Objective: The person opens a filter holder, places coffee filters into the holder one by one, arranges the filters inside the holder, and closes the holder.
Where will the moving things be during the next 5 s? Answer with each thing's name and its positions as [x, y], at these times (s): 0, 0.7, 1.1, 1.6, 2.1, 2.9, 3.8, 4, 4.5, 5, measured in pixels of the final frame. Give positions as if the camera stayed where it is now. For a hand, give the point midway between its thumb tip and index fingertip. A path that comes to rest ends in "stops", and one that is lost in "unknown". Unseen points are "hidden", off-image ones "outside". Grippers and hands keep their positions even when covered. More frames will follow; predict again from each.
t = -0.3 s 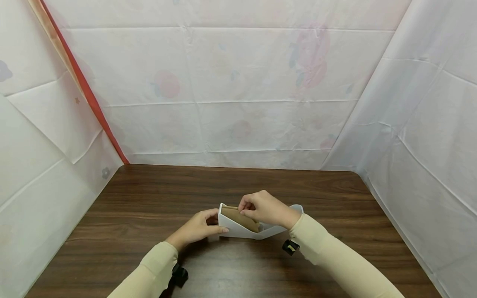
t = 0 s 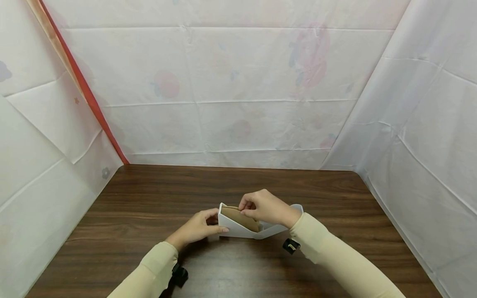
right hand: [234, 213] [236, 211] [240, 209] [253, 205] [266, 204] [285, 211] [293, 219] [293, 219] [291, 218] [286, 215]

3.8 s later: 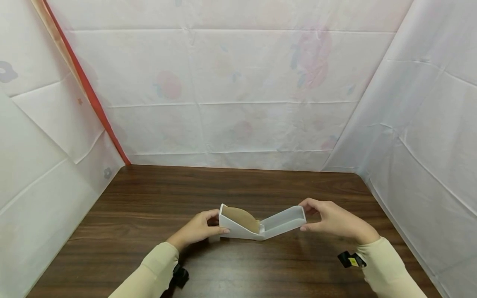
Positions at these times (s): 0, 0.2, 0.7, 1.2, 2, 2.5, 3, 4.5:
right hand: [294, 221] [293, 221] [292, 220] [287, 217] [273, 212] [264, 210] [250, 209] [224, 213]

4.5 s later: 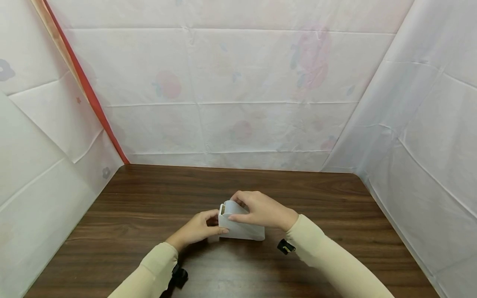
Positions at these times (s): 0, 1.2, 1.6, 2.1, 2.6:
right hand: [224, 213] [220, 214] [221, 215] [231, 217] [241, 219]

